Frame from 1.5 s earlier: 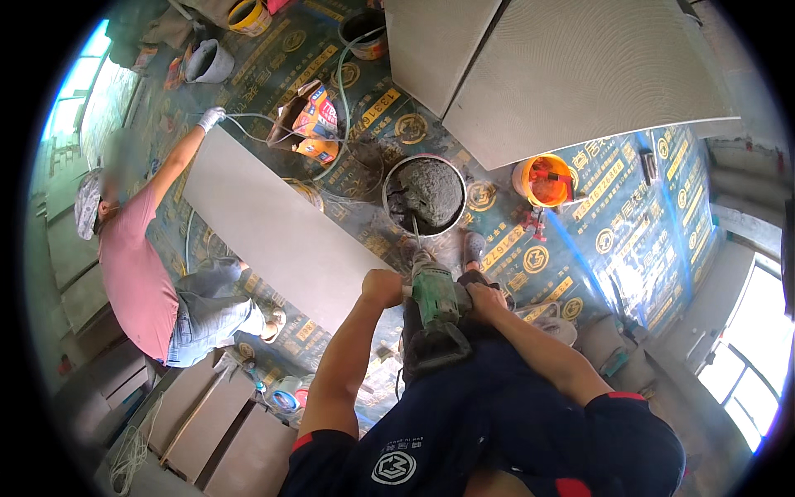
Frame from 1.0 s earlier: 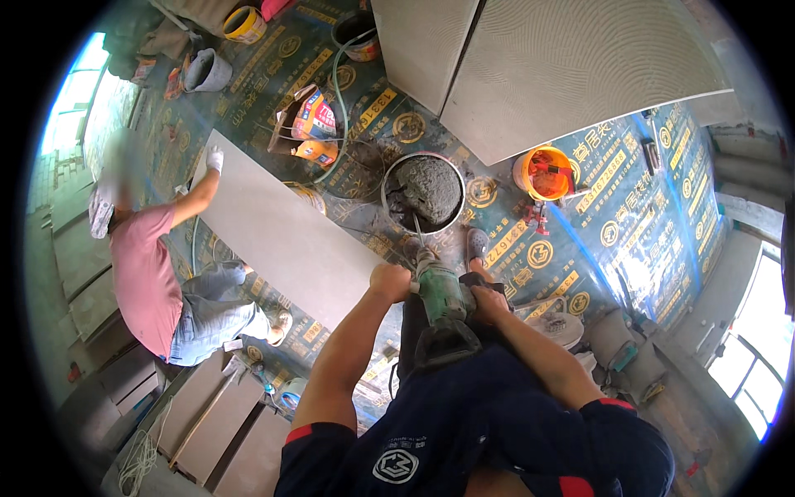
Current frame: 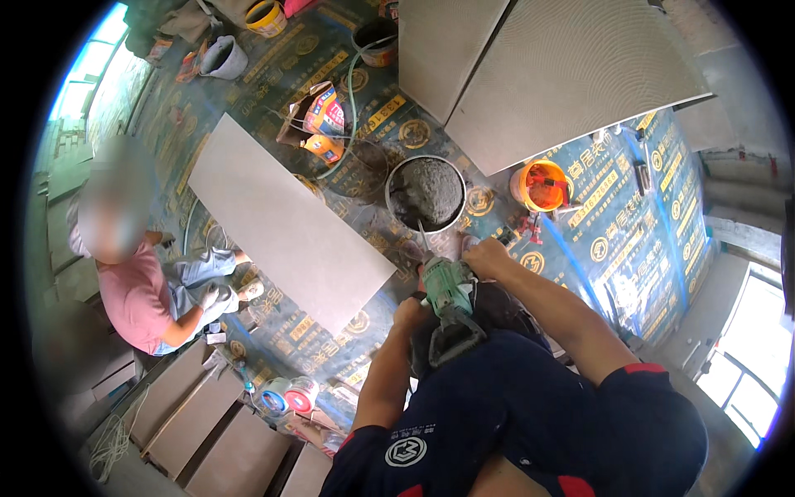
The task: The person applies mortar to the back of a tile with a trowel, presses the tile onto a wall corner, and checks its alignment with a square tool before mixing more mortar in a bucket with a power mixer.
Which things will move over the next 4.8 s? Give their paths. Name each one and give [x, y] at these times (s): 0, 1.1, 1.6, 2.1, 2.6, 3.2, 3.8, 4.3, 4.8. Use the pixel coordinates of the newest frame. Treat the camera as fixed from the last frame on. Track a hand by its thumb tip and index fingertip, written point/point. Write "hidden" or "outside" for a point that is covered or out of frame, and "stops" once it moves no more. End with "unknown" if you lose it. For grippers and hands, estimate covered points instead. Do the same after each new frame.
green power mixer: [445, 286] [452, 274] [456, 273] [458, 274] [460, 272] [473, 267] [476, 269] [478, 271] [486, 274]
left hand: [431, 306]/[419, 309] [451, 300]/[436, 299] [453, 302]/[438, 300] [450, 303]/[440, 291] [453, 303]/[442, 292] [466, 296]/[453, 301] [472, 297]/[460, 304] [481, 301]/[464, 307] [487, 298]/[471, 306]
right hand: [480, 268]/[477, 264] [486, 250]/[482, 246] [493, 250]/[488, 246] [502, 253]/[495, 250] [500, 252]/[494, 248] [507, 241]/[505, 237] stops

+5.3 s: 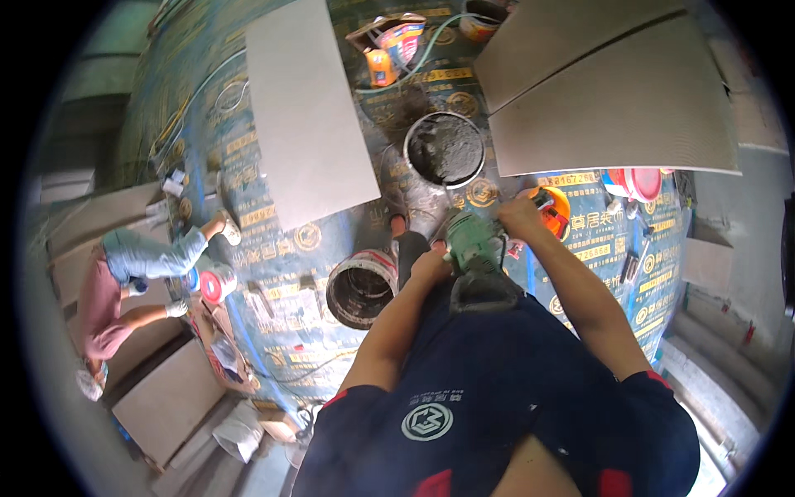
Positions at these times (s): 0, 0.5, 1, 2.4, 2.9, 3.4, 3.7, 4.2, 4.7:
green power mixer: [473, 240] [473, 235] [469, 236] [456, 226] [443, 216] [427, 213] [432, 211] [441, 217] [427, 201]
left hand: [451, 266]/[439, 261] [453, 264]/[440, 255] [456, 264]/[438, 256] [440, 256]/[421, 255] [416, 241]/[399, 234] [402, 239]/[392, 227] [400, 230]/[389, 221] [402, 229]/[392, 219] [388, 219]/[381, 221]
right hand: [508, 220]/[508, 220] [503, 210]/[505, 210] [498, 209]/[500, 210] [497, 210]/[498, 208] [491, 216]/[490, 212] [480, 215]/[477, 212] [481, 213]/[480, 209] [486, 226]/[489, 221] [472, 191]/[471, 190]

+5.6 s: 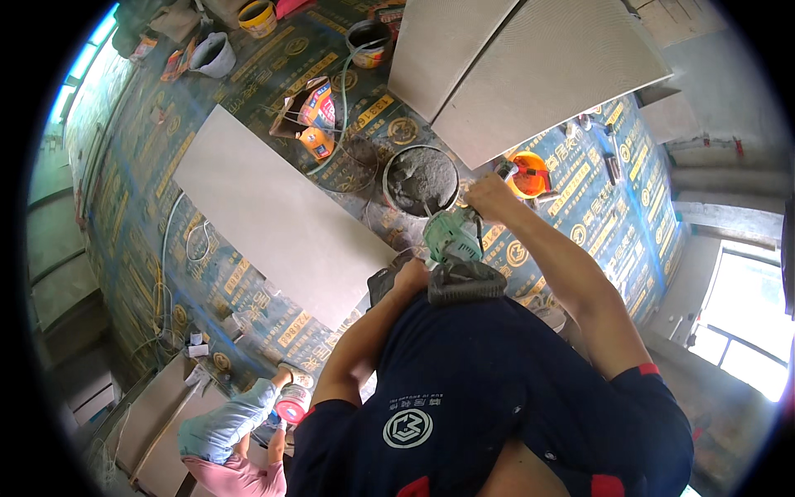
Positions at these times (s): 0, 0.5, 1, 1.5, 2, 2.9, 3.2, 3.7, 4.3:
green power mixer: [451, 236] [452, 233] [453, 232] [450, 223] [448, 222] [467, 235] [468, 246] [462, 255] [456, 253]
left hand: [431, 269]/[421, 272] [442, 269]/[428, 270] [443, 265]/[433, 266] [452, 261]/[436, 261] [457, 263]/[443, 251] [454, 266]/[448, 259] [444, 274]/[438, 274] [442, 284]/[435, 280] [444, 286]/[429, 279]
right hand: [477, 206]/[477, 205] [478, 200]/[477, 202] [472, 193]/[475, 196] [457, 182]/[461, 185] [446, 179]/[450, 182] [494, 201]/[492, 201] [495, 219]/[492, 218] [494, 232]/[490, 229] [483, 226]/[482, 225]

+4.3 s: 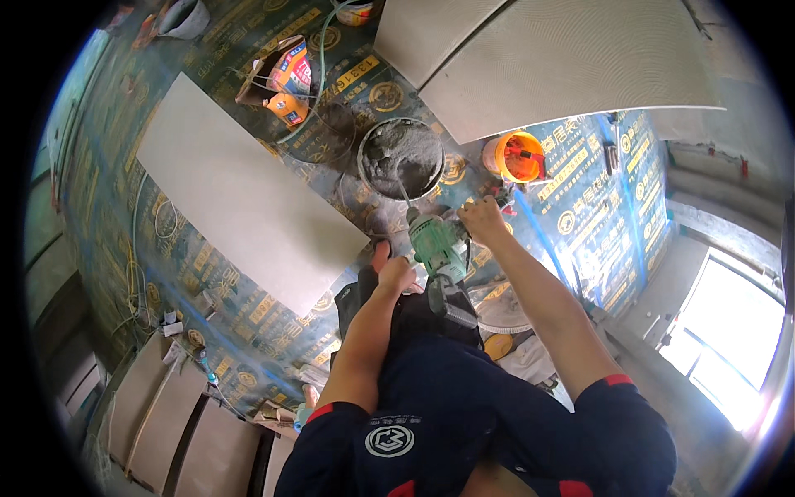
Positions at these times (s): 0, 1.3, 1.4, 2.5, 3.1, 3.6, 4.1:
green power mixer: [435, 245] [439, 244] [439, 244] [434, 243] [421, 241] [421, 238] [427, 231]
left hand: [419, 277]/[404, 268] [401, 271]/[399, 266] [401, 271]/[399, 267] [401, 273]/[401, 263] [409, 274]/[404, 270] [416, 275]/[413, 265] [413, 268]/[410, 263]
right hand: [469, 221]/[467, 219] [482, 242]/[474, 229] [482, 241]/[474, 229] [474, 232]/[475, 224] [456, 211]/[453, 207] [450, 203]/[447, 201] [458, 196]/[455, 196]

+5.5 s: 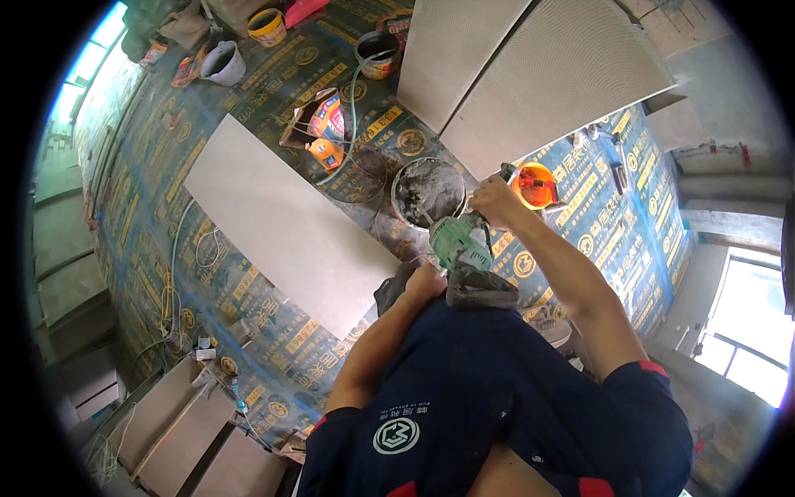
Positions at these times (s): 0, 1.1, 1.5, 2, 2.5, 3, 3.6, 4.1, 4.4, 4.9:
green power mixer: [457, 242] [458, 252] [461, 253] [462, 252] [471, 255] stops
left hand: [447, 278]/[444, 270] [439, 286]/[434, 284] stops
right hand: [484, 213]/[481, 211] [488, 226]/[484, 220] [491, 228]/[484, 221] [493, 229]/[487, 222] [507, 241]/[504, 233] [507, 244]/[505, 237] [512, 245]/[507, 238] [512, 248]/[511, 242] [513, 247]/[509, 239] [508, 236]/[505, 234]

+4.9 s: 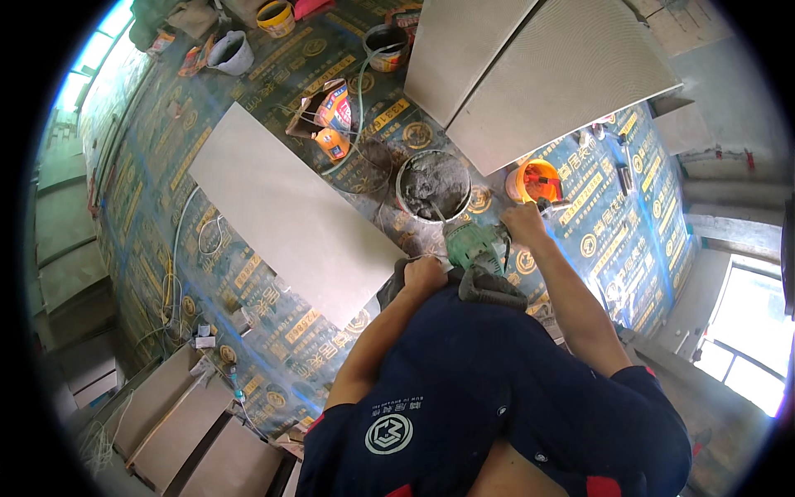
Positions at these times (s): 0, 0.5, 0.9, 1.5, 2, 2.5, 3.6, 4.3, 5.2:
green power mixer: [472, 248] [470, 249] [463, 256] [454, 266] [476, 272] [482, 283] [471, 281] [478, 259] [493, 244]
left hand: [440, 269]/[435, 269] [444, 274]/[436, 275] [448, 282]/[439, 285] [437, 285]/[429, 287] [463, 292]/[456, 295] [472, 298]/[466, 303] [461, 303]/[456, 299] [482, 288]/[473, 285] [490, 274]/[478, 275]
right hand: [513, 229]/[510, 226] [505, 223]/[504, 222] [492, 227]/[490, 224] [488, 245]/[488, 244] [505, 252]/[501, 247] [508, 263]/[504, 257] [501, 264]/[497, 260] [499, 232]/[491, 228] [511, 211]/[504, 208]

